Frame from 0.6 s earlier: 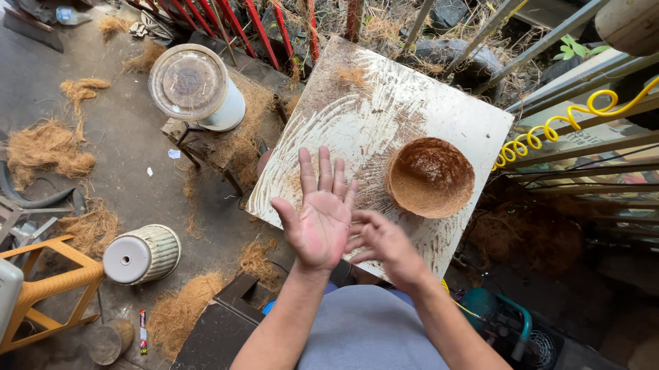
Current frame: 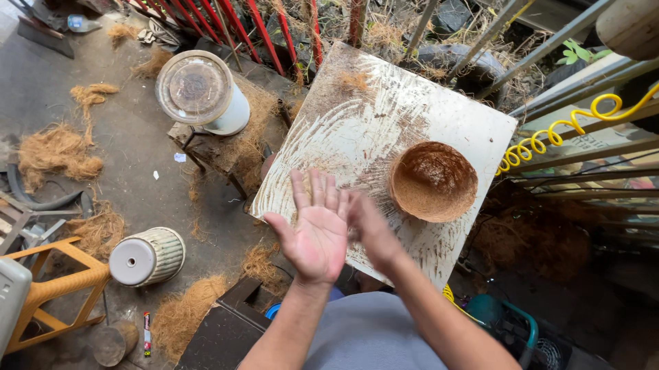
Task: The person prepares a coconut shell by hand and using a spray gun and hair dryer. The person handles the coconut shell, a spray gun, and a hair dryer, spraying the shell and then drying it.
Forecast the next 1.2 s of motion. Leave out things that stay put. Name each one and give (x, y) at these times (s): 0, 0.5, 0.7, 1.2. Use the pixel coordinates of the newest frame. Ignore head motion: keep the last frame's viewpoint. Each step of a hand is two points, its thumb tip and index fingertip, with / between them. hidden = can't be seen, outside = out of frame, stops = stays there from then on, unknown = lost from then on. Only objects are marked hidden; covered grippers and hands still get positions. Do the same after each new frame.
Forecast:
left hand: (260, 219)/(293, 169) (301, 210)/(307, 177) (328, 219)/(325, 176) (363, 226)/(314, 147)
right hand: (365, 193)/(337, 197) (306, 239)/(305, 212) (325, 226)/(321, 227) (371, 191)/(364, 211)

